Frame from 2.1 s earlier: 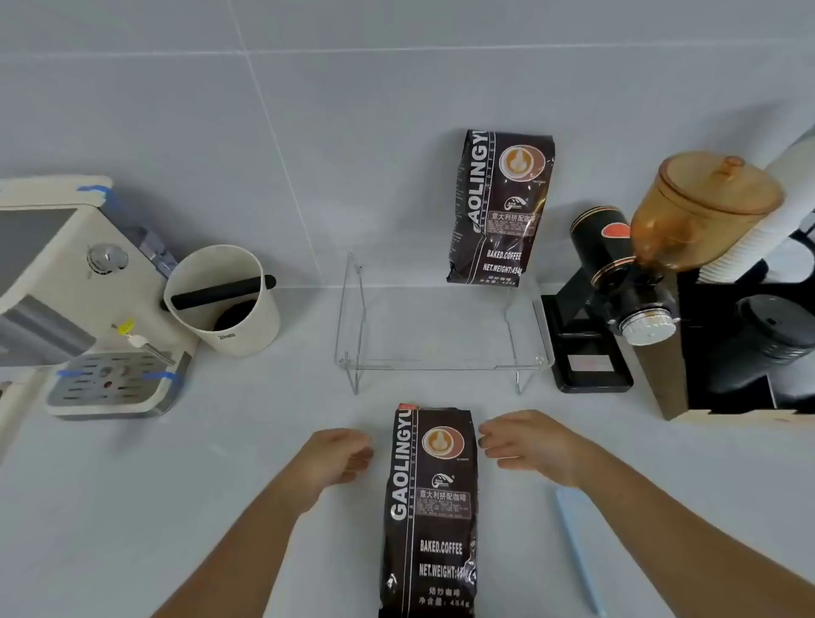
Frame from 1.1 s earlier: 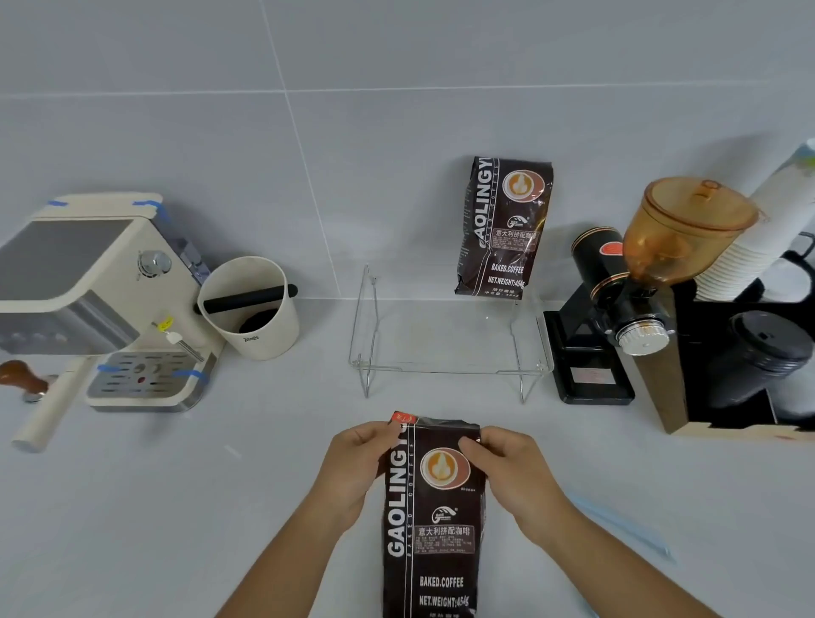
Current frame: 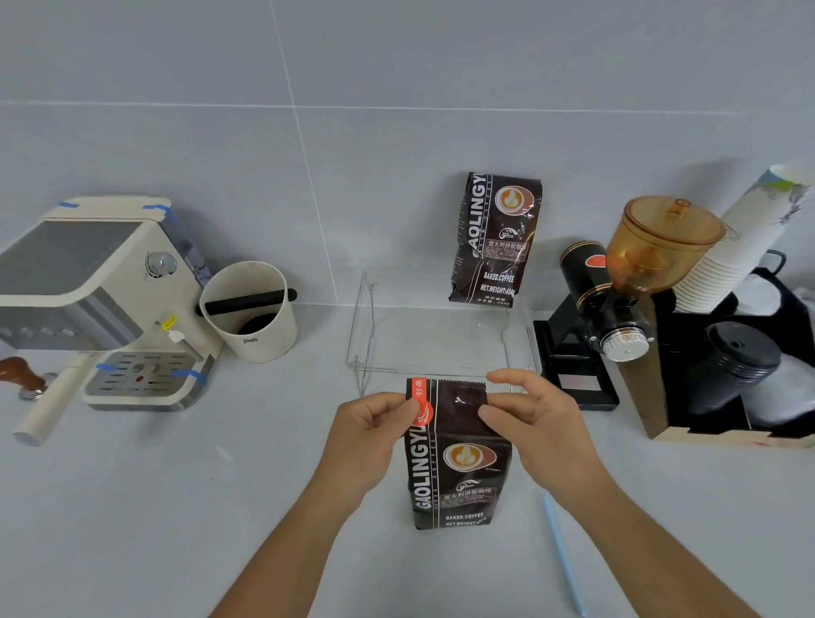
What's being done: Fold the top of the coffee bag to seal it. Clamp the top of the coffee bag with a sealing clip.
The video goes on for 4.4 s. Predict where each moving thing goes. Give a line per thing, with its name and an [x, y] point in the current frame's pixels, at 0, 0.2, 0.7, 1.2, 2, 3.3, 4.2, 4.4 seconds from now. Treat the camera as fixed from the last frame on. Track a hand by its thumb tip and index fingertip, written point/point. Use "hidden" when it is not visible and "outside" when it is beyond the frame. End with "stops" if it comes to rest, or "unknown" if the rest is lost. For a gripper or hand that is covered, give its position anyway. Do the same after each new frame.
dark brown coffee bag: [456, 455] [455, 457] [455, 460] [454, 469] [456, 474] [458, 486] stops
left hand: [414, 403]/[428, 409] [411, 405]/[423, 412] [418, 413]/[409, 379] [421, 412]/[426, 403] [429, 458]/[435, 416] [426, 447]/[426, 447] [406, 449]/[421, 439] [406, 454]/[417, 439]
right hand: [484, 411]/[485, 383] [478, 407]/[486, 384] [477, 414]/[472, 399] [471, 418]/[466, 411] [468, 417]/[462, 411] [494, 444]/[486, 443] [608, 523]/[600, 517] [615, 526]/[612, 536]

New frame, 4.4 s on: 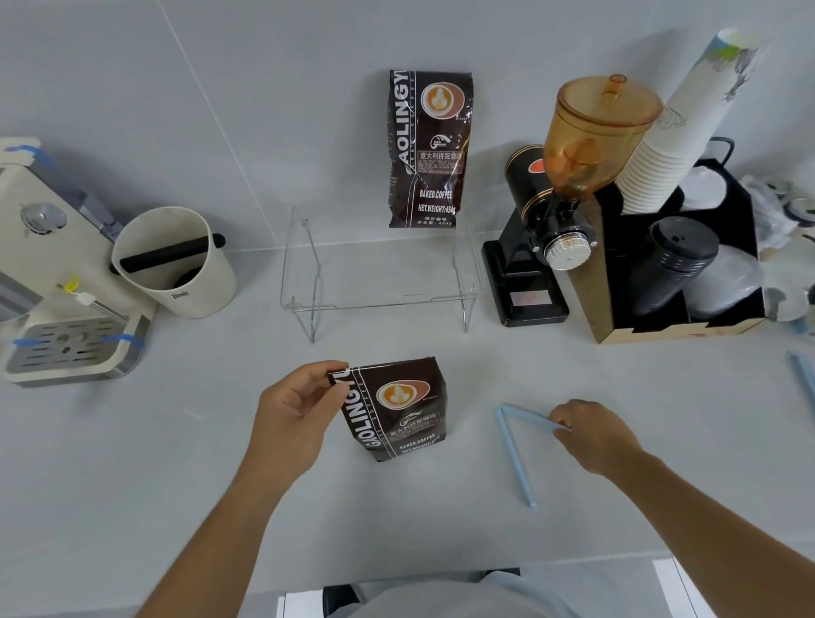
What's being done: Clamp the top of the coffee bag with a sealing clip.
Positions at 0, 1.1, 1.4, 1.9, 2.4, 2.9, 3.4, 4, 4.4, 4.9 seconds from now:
dark brown coffee bag: [397, 408] [394, 402] [395, 403] [387, 407] [383, 401] [386, 404] [387, 411] [382, 414] [381, 414] [388, 410]
light blue sealing clip: [522, 436] [377, 352] [356, 370] [351, 386] [357, 382] [368, 364] [381, 366] [375, 372] [365, 370] [371, 367]
left hand: [343, 387]/[349, 371] [346, 370]/[357, 359] [345, 379]/[338, 334] [339, 380]/[340, 347] [340, 376]/[343, 341] [338, 378]/[336, 351] [367, 375]/[366, 337] [361, 378]/[365, 361] [342, 383]/[345, 352] [346, 378]/[350, 349]
right hand: [562, 426]/[559, 435] [425, 322]/[417, 319] [394, 327]/[386, 326] [397, 340]/[381, 338] [378, 445]/[389, 317] [426, 376]/[406, 317] [428, 363]/[412, 333] [424, 376]/[413, 337] [418, 379]/[408, 334] [422, 370]/[412, 334]

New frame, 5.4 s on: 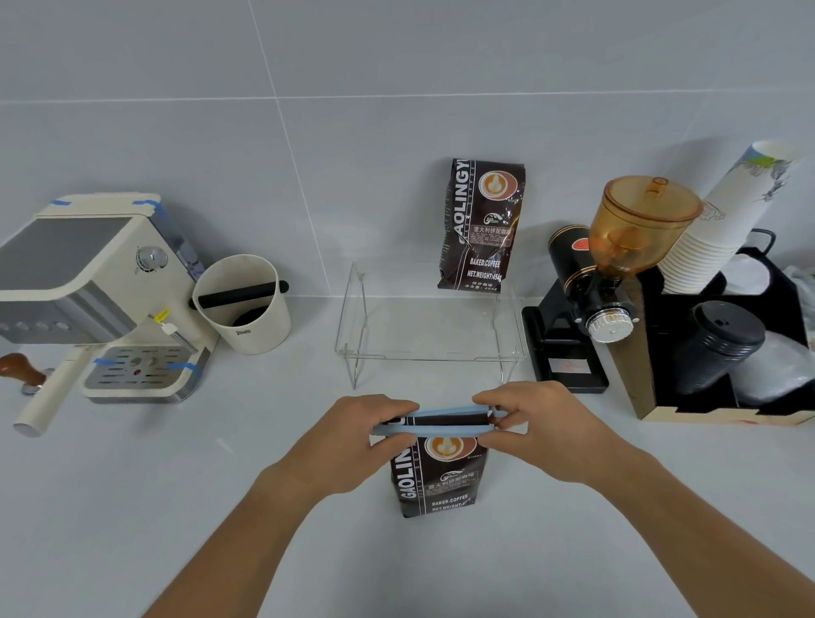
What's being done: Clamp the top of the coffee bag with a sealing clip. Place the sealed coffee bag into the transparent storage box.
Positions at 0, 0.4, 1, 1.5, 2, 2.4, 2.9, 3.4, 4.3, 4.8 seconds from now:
dark brown coffee bag: [438, 465] [450, 470] [441, 467] [441, 468] [442, 468] [443, 467] [439, 461] [438, 455] [417, 313] [395, 202]
light blue sealing clip: [438, 422] [462, 425] [454, 422] [453, 425] [455, 424] [452, 420] [436, 413] [435, 405] [417, 242] [393, 123]
left hand: [413, 429]/[420, 397] [453, 427]/[456, 405] [442, 425]/[444, 415] [441, 427]/[443, 419] [443, 426]/[445, 417] [440, 423]/[442, 414] [400, 436]/[402, 408] [413, 473]/[402, 424] [383, 334]/[369, 285] [363, 215]/[359, 176]
right hand: [479, 435]/[468, 393] [487, 430]/[490, 422] [474, 429]/[472, 415] [475, 429]/[473, 422] [478, 431]/[481, 423] [474, 430]/[478, 424] [476, 446]/[469, 404] [468, 467]/[465, 420] [458, 331]/[452, 297] [431, 223]/[431, 183]

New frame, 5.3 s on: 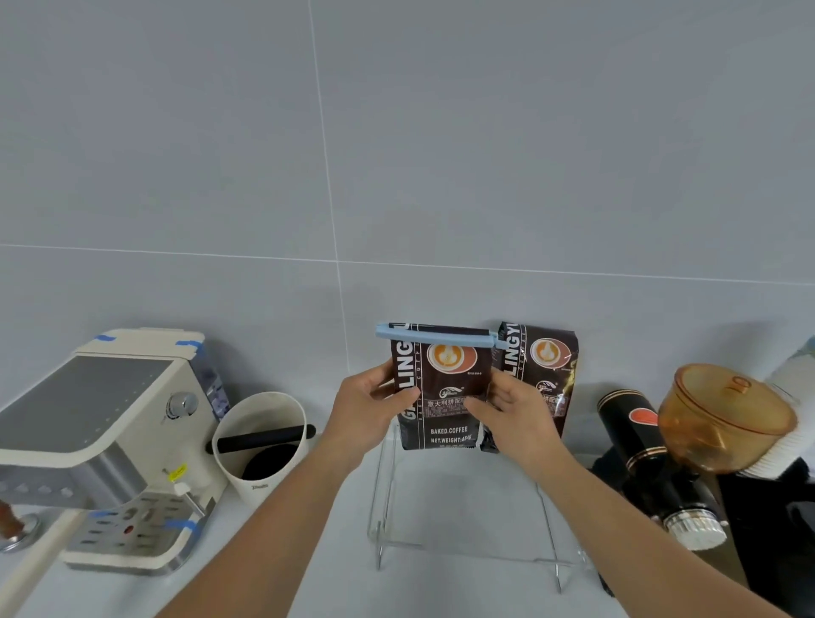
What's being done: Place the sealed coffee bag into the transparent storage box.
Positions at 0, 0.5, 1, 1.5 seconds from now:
right hand: [467, 405]/[464, 371] [456, 401]/[455, 370] [456, 384]/[456, 366] [456, 382]/[452, 368]

